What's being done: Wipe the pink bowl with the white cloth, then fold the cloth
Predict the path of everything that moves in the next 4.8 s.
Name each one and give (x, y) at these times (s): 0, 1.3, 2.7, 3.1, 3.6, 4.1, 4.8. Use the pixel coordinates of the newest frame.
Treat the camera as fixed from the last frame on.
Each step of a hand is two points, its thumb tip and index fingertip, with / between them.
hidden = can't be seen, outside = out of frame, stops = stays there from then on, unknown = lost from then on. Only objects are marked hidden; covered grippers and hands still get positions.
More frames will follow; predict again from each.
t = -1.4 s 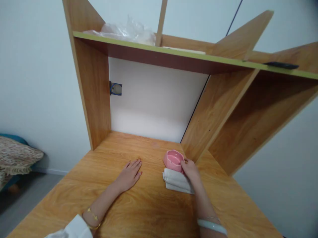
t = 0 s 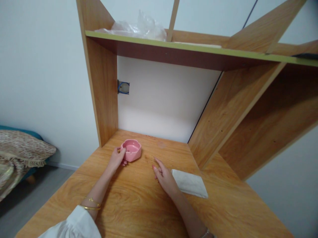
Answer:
white cloth: (189, 183) (189, 183) (182, 182) (171, 182) (130, 171) (124, 169) (125, 168)
left hand: (126, 148)/(123, 149) (124, 147)/(121, 149) (163, 170)/(157, 177) (159, 175)/(155, 176) (119, 164)/(115, 165) (115, 165)/(111, 158) (125, 168)/(126, 166)
right hand: (154, 167)/(154, 159) (153, 171)/(151, 163) (194, 171)/(191, 171) (179, 169)/(175, 164) (170, 167)/(167, 162) (168, 170)/(165, 165) (170, 168)/(166, 165)

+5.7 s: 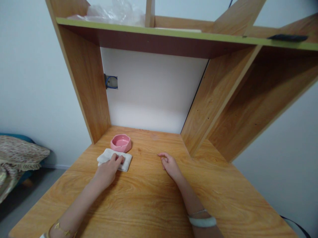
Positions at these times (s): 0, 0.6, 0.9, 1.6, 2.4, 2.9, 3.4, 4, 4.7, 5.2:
white cloth: (114, 159) (113, 158) (113, 158) (113, 158) (113, 158) (116, 160) (135, 160) (145, 162) (152, 162) (172, 136)
left hand: (110, 170)/(121, 165) (146, 170)/(154, 164) (147, 176)/(155, 165) (147, 175)/(155, 165) (133, 155)/(139, 150) (106, 153)/(106, 152) (128, 158)/(127, 159) (136, 149)/(138, 151) unknown
right hand: (162, 159)/(158, 157) (158, 160)/(154, 157) (156, 166)/(150, 158) (155, 166)/(150, 158) (154, 166)/(151, 155) (154, 166)/(151, 155) (152, 162)/(150, 154) (151, 162)/(151, 154) (163, 156)/(163, 155) (183, 127)/(185, 123)

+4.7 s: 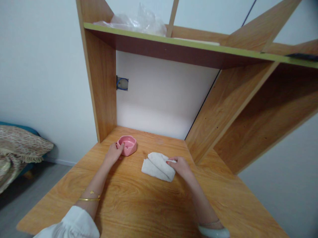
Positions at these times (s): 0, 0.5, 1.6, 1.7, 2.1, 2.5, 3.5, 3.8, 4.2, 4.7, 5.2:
pink bowl: (127, 144) (127, 144) (146, 159) (146, 158) (149, 161) (153, 164) (154, 156) (154, 159) (154, 158) (153, 156) (150, 156)
white cloth: (158, 167) (182, 142) (159, 164) (158, 162) (161, 164) (164, 163) (163, 168) stops
right hand: (168, 161)/(168, 160) (191, 134)/(194, 130) (154, 156)/(153, 156) (156, 157)/(158, 152) (157, 161)/(162, 153) (162, 160)/(166, 151) (161, 158)/(161, 156) (163, 158)/(166, 154) (164, 158)/(164, 153) (161, 158)/(163, 153) (162, 157)/(171, 150)

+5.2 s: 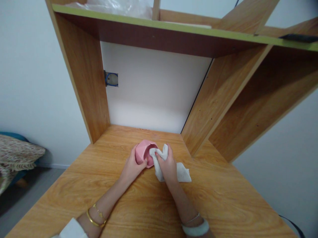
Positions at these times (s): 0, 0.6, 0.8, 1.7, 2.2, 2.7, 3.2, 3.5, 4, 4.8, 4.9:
left hand: (146, 160)/(139, 145) (151, 163)/(141, 143) (154, 165)/(144, 145) (153, 165)/(143, 144) (148, 164)/(144, 146) (153, 165)/(142, 144) (147, 162)/(143, 145) (147, 161)/(141, 144) (149, 162)/(142, 144) stops

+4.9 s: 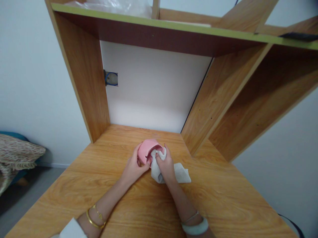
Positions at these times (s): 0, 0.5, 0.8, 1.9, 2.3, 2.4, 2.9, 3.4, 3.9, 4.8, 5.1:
pink bowl: (149, 151) (146, 159) (151, 152) (135, 148) (140, 146) (142, 147) (177, 149) stops
white cloth: (158, 167) (157, 169) (158, 168) (161, 175) (149, 187) (149, 187) (149, 187) (149, 187) (150, 187) (135, 182) (136, 181)
left hand: (151, 161)/(142, 144) (147, 162)/(144, 145) (152, 164)/(142, 143) (130, 146)/(131, 151) (135, 147)/(133, 143) (138, 149)/(134, 143) (141, 152)/(143, 155) (139, 153)/(140, 158) (138, 164)/(142, 158) (103, 187)/(107, 181) unknown
right hand: (158, 154)/(164, 144) (158, 156)/(162, 143) (160, 154)/(163, 145) (162, 160)/(163, 158) (149, 149)/(153, 142) (150, 149)/(151, 142) (186, 150)/(185, 145) (188, 150)/(188, 147) (170, 184)/(169, 184) (166, 181)/(158, 171) (167, 178)/(161, 177)

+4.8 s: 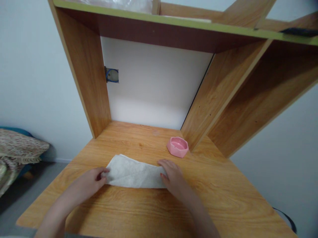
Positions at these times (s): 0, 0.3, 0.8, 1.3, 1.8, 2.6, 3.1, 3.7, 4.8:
white cloth: (135, 174) (136, 173) (147, 184) (147, 176) (150, 175) (159, 185) (150, 182) (144, 182) (174, 166)
right hand: (164, 174)/(158, 165) (166, 172)/(160, 170) (189, 198)/(181, 197) (179, 170)/(176, 170) (178, 175)/(180, 179) (169, 166)/(173, 164) (131, 179)/(133, 168) (159, 187)/(158, 179) (180, 157)/(179, 151)

